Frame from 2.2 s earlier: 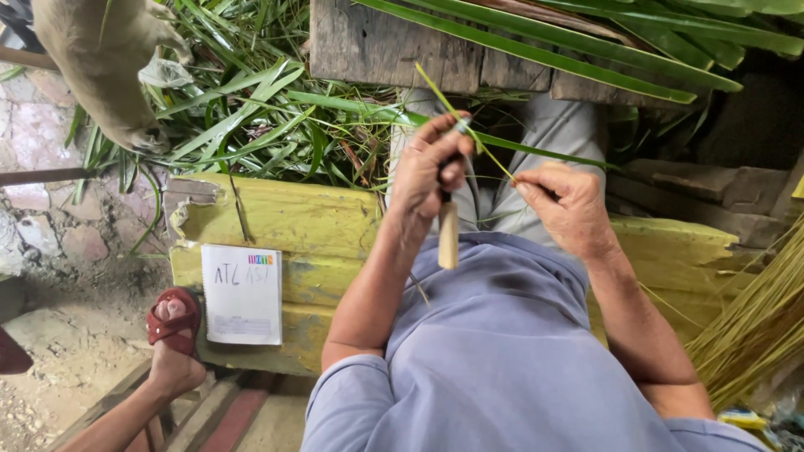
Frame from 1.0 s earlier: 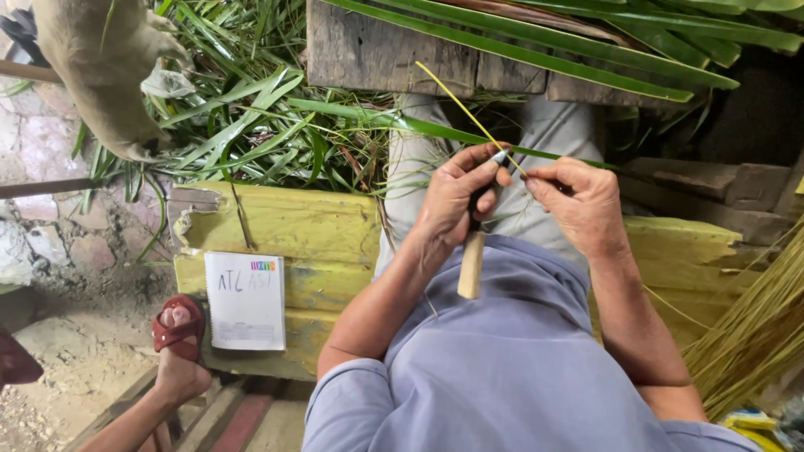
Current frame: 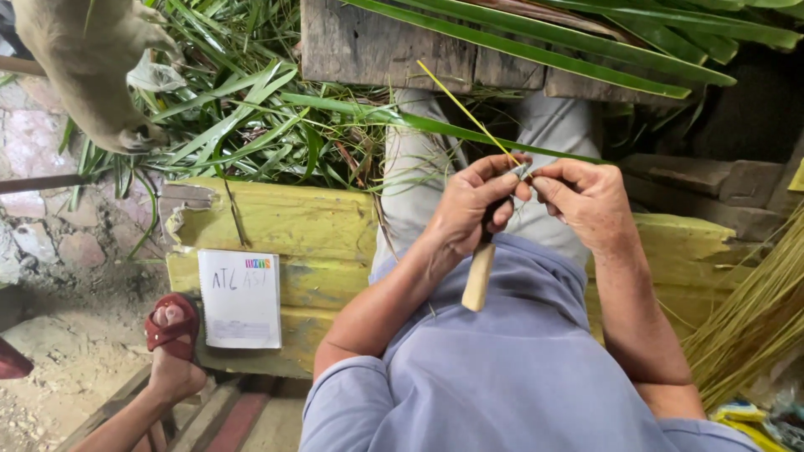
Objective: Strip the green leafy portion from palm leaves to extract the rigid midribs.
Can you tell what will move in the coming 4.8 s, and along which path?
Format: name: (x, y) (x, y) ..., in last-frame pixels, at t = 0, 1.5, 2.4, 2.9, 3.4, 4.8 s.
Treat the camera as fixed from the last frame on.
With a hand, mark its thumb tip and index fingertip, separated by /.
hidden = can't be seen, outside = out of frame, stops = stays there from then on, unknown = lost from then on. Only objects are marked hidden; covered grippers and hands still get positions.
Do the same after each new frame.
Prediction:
wooden-handled knife: (489, 236) (379, 169) (380, 130) (365, 127) (379, 126) (394, 155)
thin palm midrib: (528, 178) (598, 246) (762, 417) hidden hidden hidden
left hand: (512, 175)/(517, 156) (365, 100)/(357, 91) (393, 53)/(395, 44) (375, 51)/(386, 43) (377, 62)/(383, 55) (394, 102)/(402, 89)
right hand: (536, 181)/(536, 177) (612, 247)/(607, 244) (800, 407)/outside unknown

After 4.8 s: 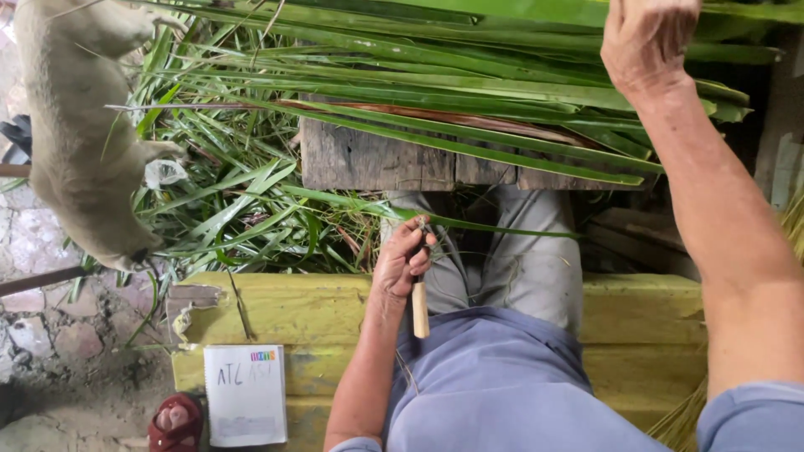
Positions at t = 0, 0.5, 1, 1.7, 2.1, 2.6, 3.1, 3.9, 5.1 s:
wooden-handled knife: (418, 279) (433, 283) (418, 282) (384, 263) (452, 312) (455, 310) (452, 313) (437, 293) (378, 273)
palm leaf with midrib: (528, 10) (393, 131) (330, 198) (313, 187) (385, 175) (388, 180) (389, 189) (378, 194) (372, 223)
left hand: (416, 232)/(422, 219) (435, 236)/(438, 208) (417, 229)/(419, 214) (358, 202)/(359, 202) (449, 259)/(443, 236) (458, 256)/(459, 239) (457, 258)/(460, 246) (445, 243)/(439, 234) (364, 229)/(355, 226)
right hand: (619, 4)/(620, 5) (531, 197)/(523, 196) (515, 241)/(497, 240) (496, 258)/(490, 263) (485, 246)/(481, 251) (479, 251)/(474, 260) (479, 255)/(472, 262) (490, 262)/(479, 262) (619, 299)/(620, 272)

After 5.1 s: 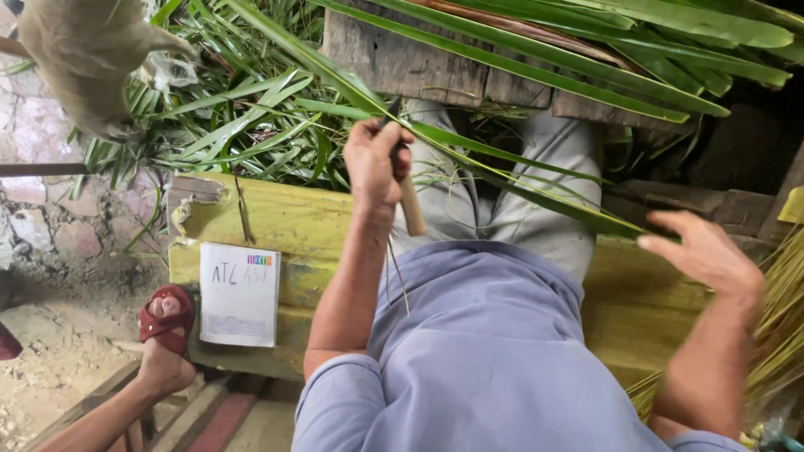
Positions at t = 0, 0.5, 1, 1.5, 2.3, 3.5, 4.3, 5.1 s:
wooden-handled knife: (403, 176) (427, 184) (286, 152) (451, 192) (425, 193) (423, 178) (466, 220) (475, 229)
palm leaf with midrib: (402, 126) (420, 133) (452, 143) (477, 141) (460, 93) (599, 68) (470, 76) (461, 86)
left hand: (395, 124)/(386, 120) (418, 137)/(408, 137) (252, 131)/(251, 131) (447, 126)/(440, 123) (410, 123)/(405, 134) (401, 122)/(394, 136) (480, 162)/(487, 149) (500, 178)/(505, 163)
right hand: (649, 240)/(653, 216) (502, 184)/(491, 176) (611, 185)/(601, 188) (516, 164)/(507, 167) (531, 178)/(529, 152) (562, 124)/(551, 138) (536, 171)/(527, 172) (521, 181)/(516, 176)

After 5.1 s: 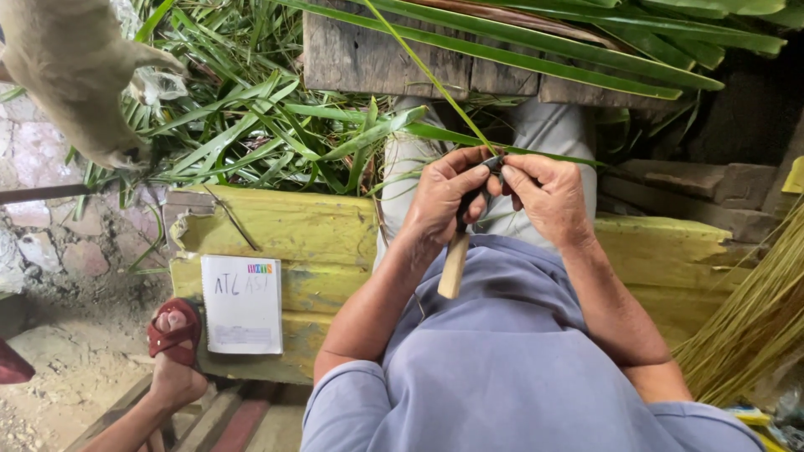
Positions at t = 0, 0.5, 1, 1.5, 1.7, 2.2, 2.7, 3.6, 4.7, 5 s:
wooden-handled knife: (462, 223) (434, 199) (379, 163) (467, 231) (470, 232) (472, 228) (429, 189) (472, 229) (473, 238) (472, 236)
palm leaf with midrib: (433, 79) (421, 96) (446, 119) (438, 82) (436, 82) (423, 84) (410, 92) stops
left hand: (482, 169)/(486, 153) (441, 135)/(441, 119) (357, 102)/(362, 90) (490, 176)/(493, 156) (493, 176)/(495, 157) (490, 170)/(493, 154) (431, 128)/(427, 109) (490, 172)/(493, 155) (495, 179)/(497, 160) (493, 179)/(495, 161)
right hand: (504, 170)/(499, 165) (520, 192)/(512, 184) (565, 204)/(552, 204) (517, 174)/(517, 173) (514, 173)/(516, 170) (511, 171)/(512, 164) (516, 188)/(512, 182) (511, 169)/(505, 164) (518, 175)/(512, 173) (510, 177)/(508, 175)

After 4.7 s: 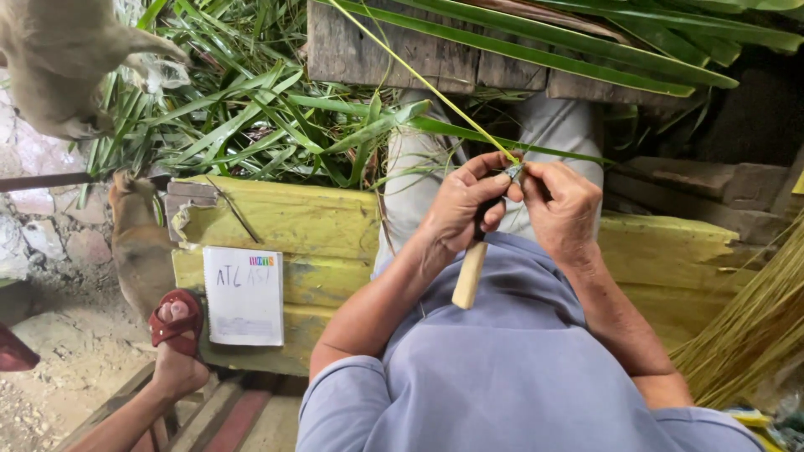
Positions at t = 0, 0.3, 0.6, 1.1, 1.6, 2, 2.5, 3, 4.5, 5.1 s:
wooden-handled knife: (480, 236) (478, 234) (462, 214) (472, 239) (470, 224) (392, 181) (404, 187) (474, 232) (394, 159) (478, 232)
palm leaf with midrib: (427, 84) (424, 83) (431, 88) (436, 86) (436, 89) (411, 102) (439, 92) (438, 95) (433, 113) (442, 93)
left hand: (504, 176)/(505, 157) (502, 177)/(504, 159) (478, 155)/(480, 138) (503, 182)/(507, 164) (487, 159)/(487, 143) (391, 105)/(388, 88) (412, 120)/(399, 108) (496, 177)/(497, 159) (383, 94)/(387, 79) (500, 174)/(503, 160)
right hand: (527, 173)/(521, 171) (519, 175)/(517, 173) (525, 179)/(522, 177) (526, 182)/(526, 179) (523, 183)/(521, 179) (545, 210)/(546, 202) (564, 206)/(559, 201) (539, 198)/(537, 191) (592, 244)/(583, 222) (532, 185)/(525, 179)

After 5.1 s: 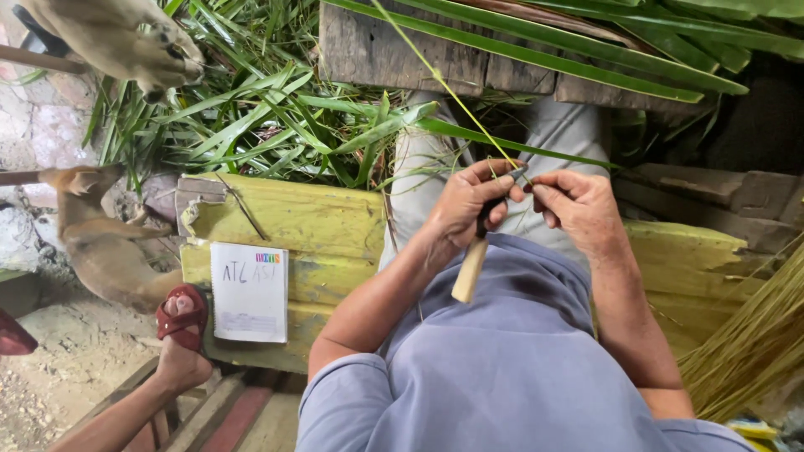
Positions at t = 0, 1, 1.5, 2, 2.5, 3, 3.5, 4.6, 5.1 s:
wooden-handled knife: (484, 234) (455, 201) (476, 227) (446, 200) (475, 226) (435, 193) (392, 156) (429, 183) (439, 192)
palm leaf with midrib: (452, 94) (471, 125) (520, 170) (510, 165) (520, 172) (511, 175) (530, 187) (536, 200) (523, 185)
left hand: (508, 176)/(511, 162) (464, 139)/(466, 123) (495, 168)/(496, 151) (459, 137)/(457, 119) (492, 166)/(496, 149) (449, 129)/(452, 111) (381, 90)/(382, 77) (432, 118)/(439, 105) (441, 130)/(446, 115)
right hand: (539, 188)/(533, 182) (543, 195)/(540, 186) (534, 179)/(528, 180) (544, 190)/(539, 189) (533, 190)/(530, 187) (551, 223)/(554, 214) (587, 230)/(585, 219) (574, 237)/(571, 227) (573, 228)/(558, 207)

